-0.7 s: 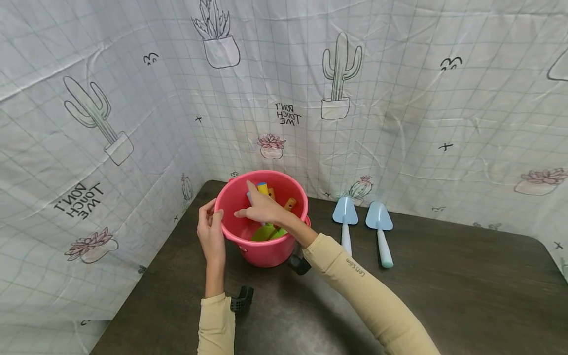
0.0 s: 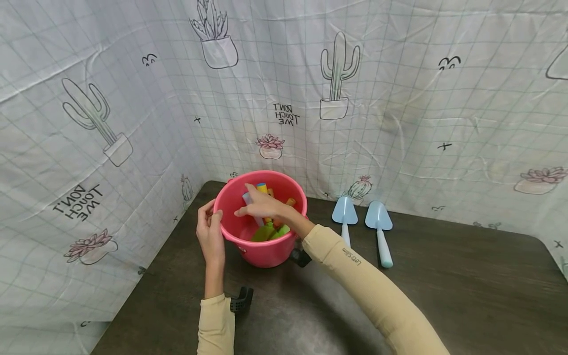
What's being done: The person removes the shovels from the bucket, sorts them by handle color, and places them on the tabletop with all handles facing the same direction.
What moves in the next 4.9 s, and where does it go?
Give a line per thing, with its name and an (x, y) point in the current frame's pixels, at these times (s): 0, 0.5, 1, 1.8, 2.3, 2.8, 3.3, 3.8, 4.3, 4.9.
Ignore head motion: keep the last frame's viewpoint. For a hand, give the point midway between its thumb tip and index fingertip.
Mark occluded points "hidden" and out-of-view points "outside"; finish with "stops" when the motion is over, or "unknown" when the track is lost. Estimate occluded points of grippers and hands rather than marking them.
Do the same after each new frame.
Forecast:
light blue trowel with pale handle: (257, 218) (257, 218) (255, 220) (252, 222) (252, 222) (253, 223) (250, 222) (243, 215) (242, 213) (247, 212)
yellow-handled shovel with blue tip: (264, 194) (264, 194) (264, 194) (271, 215) (270, 216) (279, 208) (274, 214) stops
right hand: (252, 198) (253, 196) (252, 203) (251, 205) (250, 209) (251, 210) (248, 207) (248, 196) (249, 193) (257, 187)

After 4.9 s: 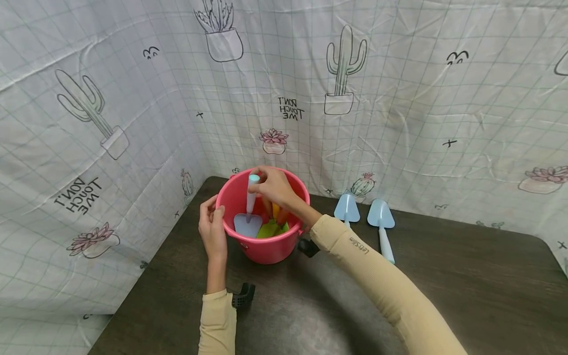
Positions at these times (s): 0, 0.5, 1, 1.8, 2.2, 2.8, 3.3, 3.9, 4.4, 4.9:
light blue trowel with pale handle: (250, 207) (256, 208) (261, 206) (271, 190) (280, 184) (302, 179) (314, 185) (342, 181) (347, 182) (358, 189)
right hand: (260, 183) (270, 186) (284, 184) (309, 178) (325, 179) (346, 179) (349, 182) (356, 190) (361, 192) (374, 198)

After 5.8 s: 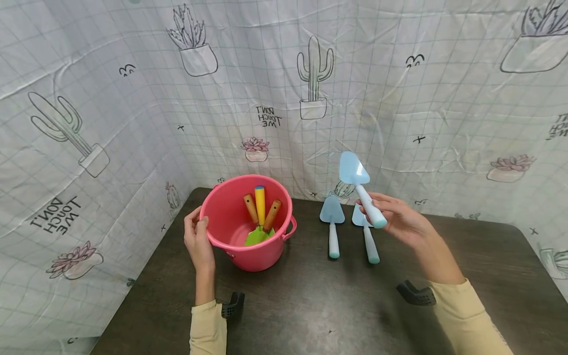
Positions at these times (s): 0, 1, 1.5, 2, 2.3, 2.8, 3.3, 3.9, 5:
light blue trowel with pale handle: (361, 191) (371, 195) (375, 198) (377, 198) (380, 199) (387, 205) (391, 211) (395, 217) (402, 228)
right hand: (377, 198) (385, 202) (389, 204) (391, 205) (393, 206) (399, 212) (404, 219) (409, 226) (416, 235)

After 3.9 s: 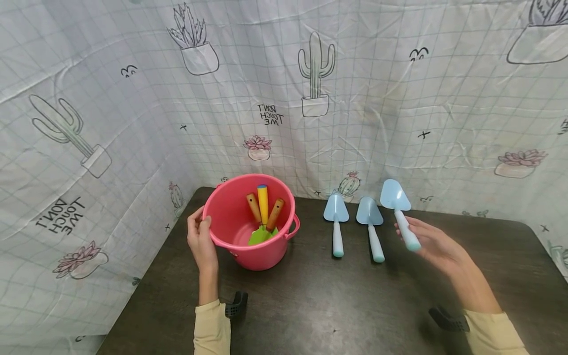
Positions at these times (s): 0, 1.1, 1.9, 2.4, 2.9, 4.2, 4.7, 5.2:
light blue trowel with pale handle: (399, 215) (423, 215) (415, 226) (413, 228) (411, 228) (408, 230) (405, 230) (401, 238)
right hand: (414, 224) (421, 233) (419, 237) stops

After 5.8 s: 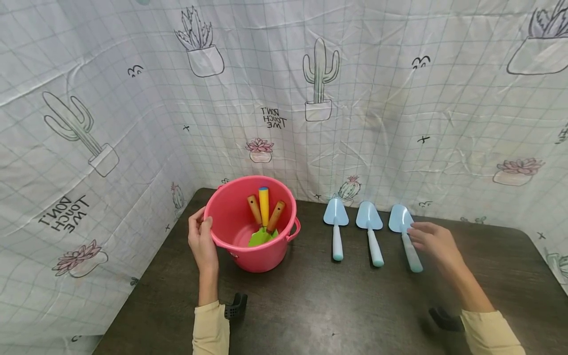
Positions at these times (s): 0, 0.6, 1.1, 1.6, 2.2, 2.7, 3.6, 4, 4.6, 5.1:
right hand: (418, 226) (405, 221) (395, 215) (383, 208) (370, 202) (360, 199) (340, 184) (325, 182) (301, 185) (291, 189)

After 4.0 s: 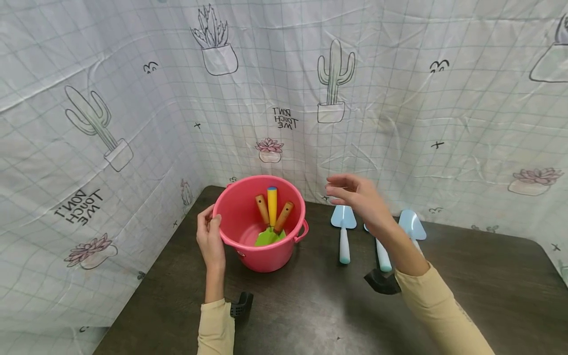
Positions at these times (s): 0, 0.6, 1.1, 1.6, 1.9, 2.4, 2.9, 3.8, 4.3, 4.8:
right hand: (336, 184) (312, 187) (301, 191) (290, 196) (288, 196) (281, 195) (280, 194) stops

